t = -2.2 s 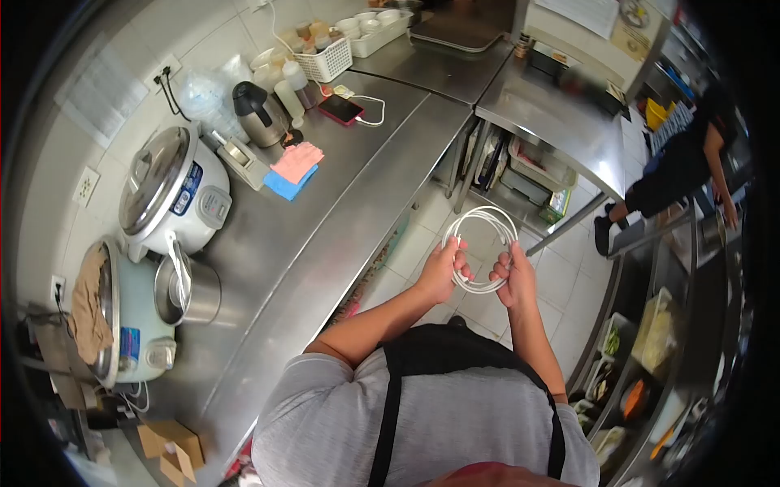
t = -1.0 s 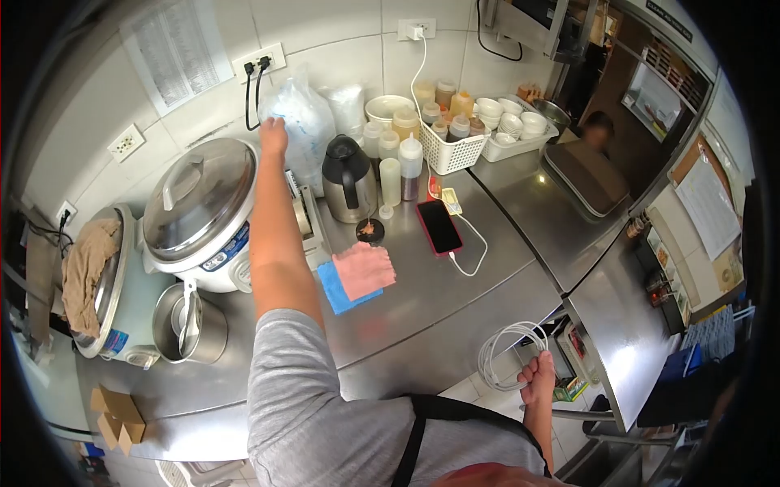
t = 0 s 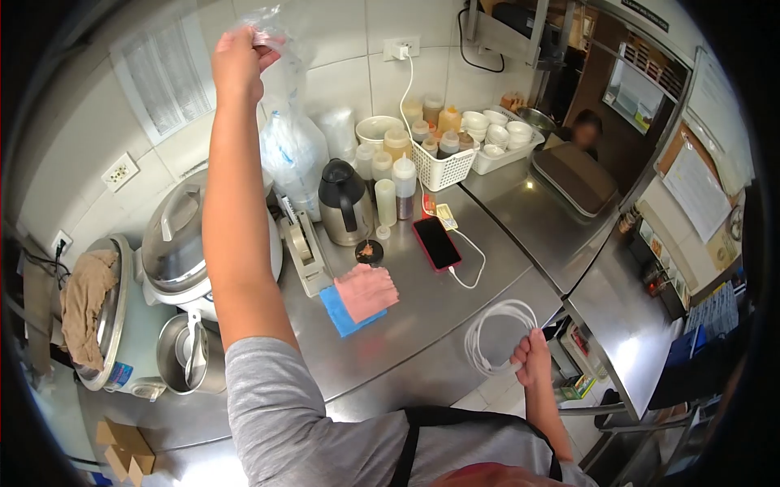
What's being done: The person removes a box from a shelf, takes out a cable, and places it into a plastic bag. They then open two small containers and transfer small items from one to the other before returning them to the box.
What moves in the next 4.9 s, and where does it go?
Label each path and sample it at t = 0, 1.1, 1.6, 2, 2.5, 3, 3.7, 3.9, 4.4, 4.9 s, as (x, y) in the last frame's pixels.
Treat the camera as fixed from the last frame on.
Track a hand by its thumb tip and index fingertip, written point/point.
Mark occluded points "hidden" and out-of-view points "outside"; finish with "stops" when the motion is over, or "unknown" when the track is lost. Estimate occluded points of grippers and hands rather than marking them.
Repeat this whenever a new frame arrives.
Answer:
coiled white cable: (501, 337) (375, 460) outside outside outside outside hidden hidden outside (102, 464)
clear plastic bag: (275, 55) (337, 468) outside hidden hidden hidden hidden hidden outside (99, 467)
left hand: (246, 29)/(259, 28) outside/(359, 480) outside unknown
right hand: (536, 329)/(532, 336) (396, 449)/(396, 454) outside outside unknown

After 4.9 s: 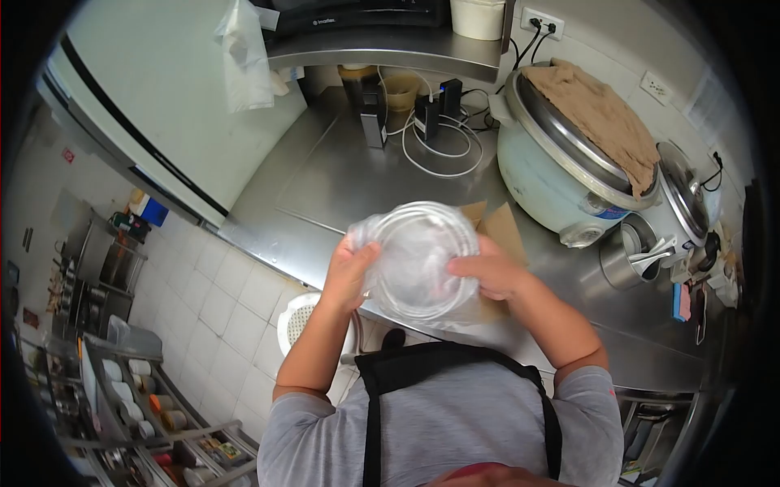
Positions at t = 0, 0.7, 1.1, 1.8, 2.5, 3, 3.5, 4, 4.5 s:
coiled white cable: (420, 259) (314, 142) (352, 140) (347, 129) (380, 125) (368, 123) stops
clear plastic bag: (417, 262) (311, 141) (349, 139) (344, 128) (377, 124) (365, 122) stops
open cardboard box: (497, 237) (497, 237) (497, 237) (497, 237) (497, 237) (497, 237) (453, 223) (464, 239) (465, 228)
left hand: (381, 245)/(380, 226) (311, 142)/(307, 134) (347, 152)/(352, 141) (333, 124)/(335, 122) (360, 117)/(355, 114) (375, 122)/(363, 103) (372, 101)/(367, 92) (374, 105)/(371, 97) (363, 104)/(352, 95)
right hand: (448, 270)/(430, 238) (439, 173)/(454, 162) (451, 190)/(464, 184) (357, 88)/(364, 73) (390, 91)/(394, 78) (432, 149)/(426, 125) (516, 254)/(527, 225) (512, 277)/(536, 252) (505, 278)/(540, 264)

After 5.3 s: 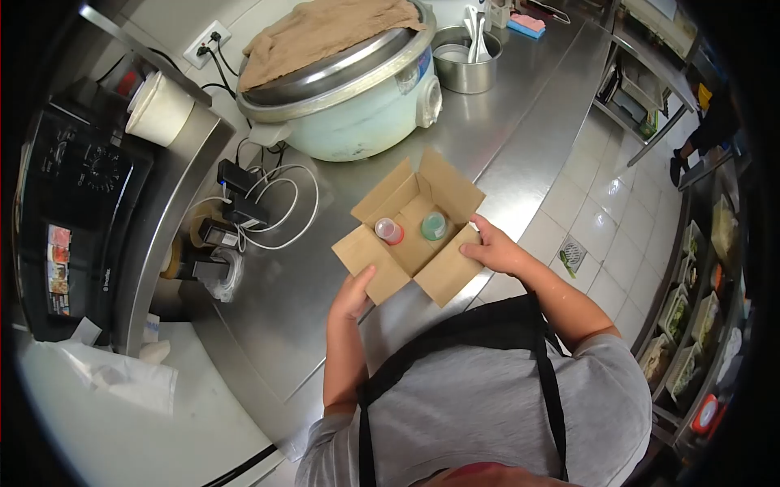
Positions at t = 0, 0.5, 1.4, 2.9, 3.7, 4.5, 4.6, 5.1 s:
open cardboard box: (411, 228) (530, 184) (631, 171) (586, 174) (574, 183) (562, 168) (562, 167) (571, 163)
wide clear container (green-lidded): (434, 225) (434, 225) (434, 225) hidden (577, 168) (609, 155) (572, 144) hidden
green lid: (430, 228) (430, 228) (430, 228) (579, 165) (620, 163) (661, 143) (622, 136) (584, 143)
left hand: (369, 265)/(378, 257) (516, 219)/(508, 204) (641, 189)/(633, 178) (573, 182)/(566, 170) (560, 192)/(554, 179) (542, 184)/(537, 169) (541, 184)/(537, 169) (551, 194)/(542, 174)
right hand: (463, 249)/(460, 219) (591, 215)/(588, 187) (713, 202)/(713, 188) (604, 169)/(596, 139) (635, 173)/(618, 143) (658, 159)/(634, 117) (626, 153)/(611, 118) (589, 157)/(571, 143)

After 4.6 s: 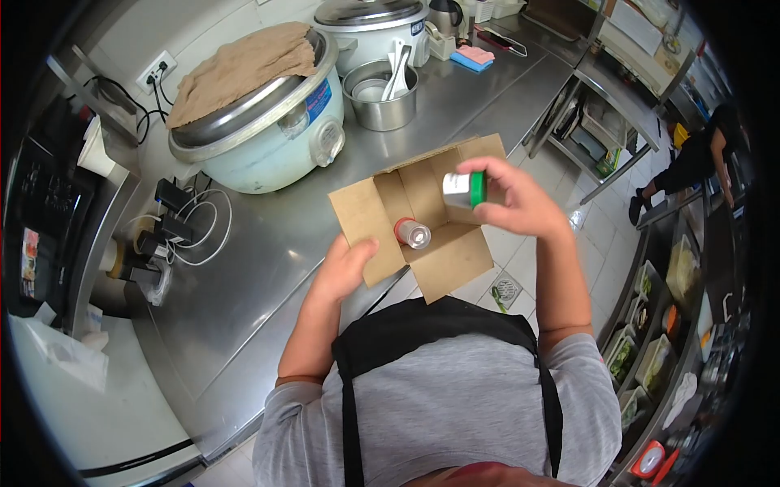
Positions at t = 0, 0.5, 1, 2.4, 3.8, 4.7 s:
open cardboard box: (420, 219) (418, 217) (401, 218) (376, 213) stops
narrow clear container (red-lidded): (416, 235) (416, 235) (423, 191) (373, 223) (365, 239) (381, 249)
red lid: (403, 229) (403, 229) (401, 210) (382, 204) (442, 218) (450, 227)
green lid: (477, 189) (431, 197) (400, 223) stops
left hand: (373, 240)/(381, 223) (366, 254)/(371, 231) (353, 239)/(361, 224) (388, 229)/(372, 205) (339, 220)/(386, 231) (397, 259)/(396, 219)
right hand: (479, 210)/(461, 169) (438, 212)/(415, 197) (435, 203)/(415, 173) (368, 209)/(387, 201) (457, 240)/(437, 209) (461, 245)/(446, 216)

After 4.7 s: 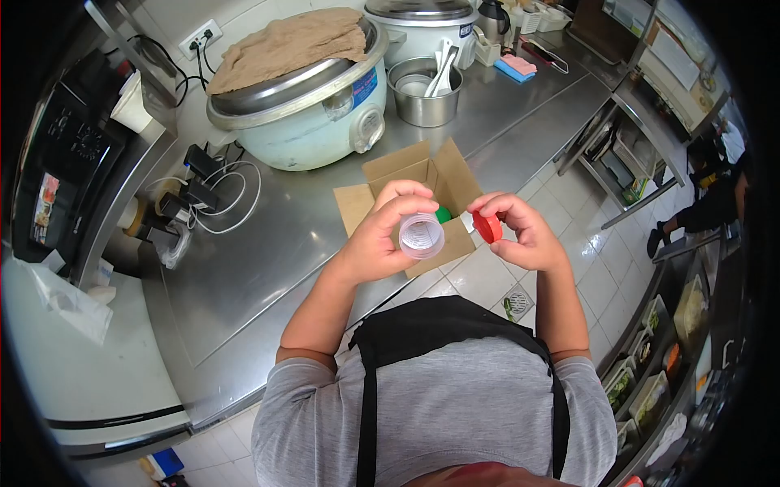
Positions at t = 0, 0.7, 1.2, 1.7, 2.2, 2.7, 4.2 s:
narrow clear container (red-lidded): (420, 236) (368, 210) (335, 213) (326, 232) (304, 227) (304, 227) (306, 202)
red lid: (486, 225) (426, 190) (420, 185) (414, 181) (378, 205) (408, 223) hidden
wide clear container (green-lidded): hidden hidden hidden (400, 204) (367, 226) (380, 245) (303, 249)
green lid: (442, 214) (442, 214) (423, 208) (405, 203) (361, 224) (370, 225) (318, 203)
left hand: (432, 249)/(439, 209) (371, 224)/(368, 190) (346, 224)/(334, 194) (335, 240)/(322, 220) (385, 241)/(364, 202) (391, 267)/(398, 234) (320, 263)/(298, 223)
right hand: (494, 245)/(484, 214) (427, 200)/(419, 182) (435, 227)/(436, 215) (399, 195)/(409, 189) (357, 221)/(366, 201) (395, 246)/(366, 216) (328, 208)/(295, 183)

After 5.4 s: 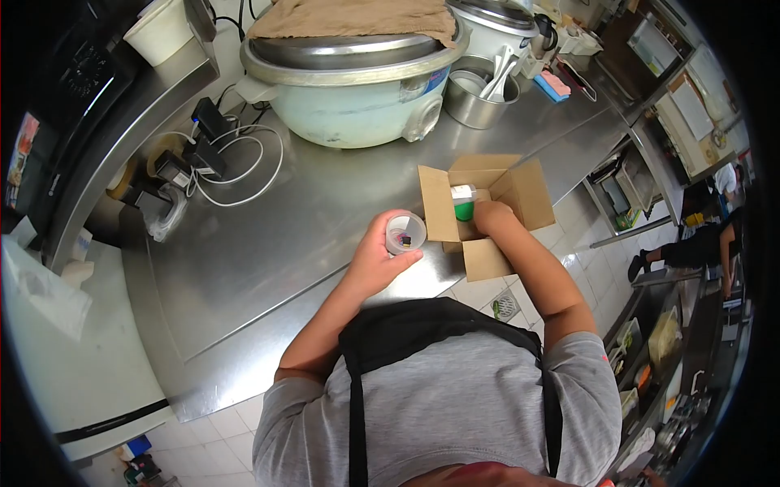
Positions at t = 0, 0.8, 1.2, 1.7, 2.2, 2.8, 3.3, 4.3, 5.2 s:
wide clear container (green-lidded): (405, 234) (399, 237) (397, 249) (409, 251) (411, 282) (408, 243) (407, 222) (476, 186) (495, 173)
green lid: (464, 211) (459, 202) (473, 175) (421, 242) (420, 276) (420, 243) (415, 222) (482, 189) (504, 182)
left hand: (418, 254)/(407, 216) (413, 258)/(404, 218) (408, 267)/(397, 222) (425, 265)/(412, 228) (417, 305)/(428, 274) (402, 223)/(412, 219) (394, 206)/(407, 203) (482, 173)/(481, 160) (509, 188)/(503, 162)
right hand: (481, 222)/(482, 212) (458, 216)/(470, 196) (477, 196)/(484, 177) (437, 261)/(423, 223) (439, 292)/(417, 258) (414, 268)/(430, 230) (407, 247)/(428, 205) (489, 166)/(466, 192) (511, 161)/(494, 188)

